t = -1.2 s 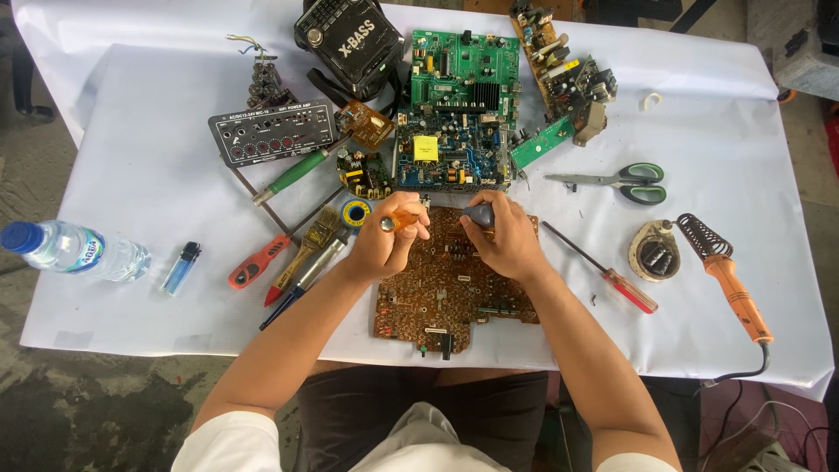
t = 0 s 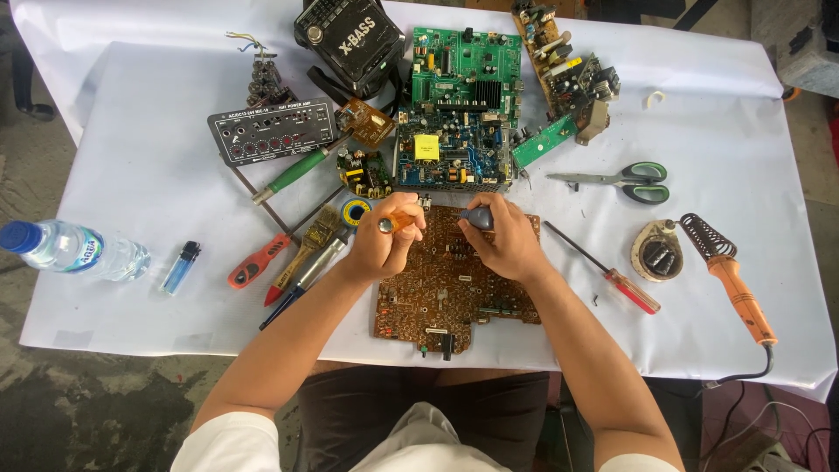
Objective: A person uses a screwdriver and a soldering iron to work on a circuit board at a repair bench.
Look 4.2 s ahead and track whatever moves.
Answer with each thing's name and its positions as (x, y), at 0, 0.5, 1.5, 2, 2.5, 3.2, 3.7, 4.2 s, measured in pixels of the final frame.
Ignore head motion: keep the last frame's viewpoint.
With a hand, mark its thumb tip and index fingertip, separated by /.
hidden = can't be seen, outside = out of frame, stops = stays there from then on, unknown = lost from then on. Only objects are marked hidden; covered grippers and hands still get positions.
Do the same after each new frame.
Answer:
blue-gray handled tool: (477, 216) (477, 217) (476, 219) (474, 221) (464, 222) (463, 225) (460, 227) (453, 230)
right hand: (463, 225)/(472, 209) (464, 223)/(473, 208) (462, 227)/(470, 210) (461, 228)/(467, 211) (454, 226)/(455, 210) (453, 230)/(454, 215) (450, 232)/(451, 218) (445, 237)/(444, 221)

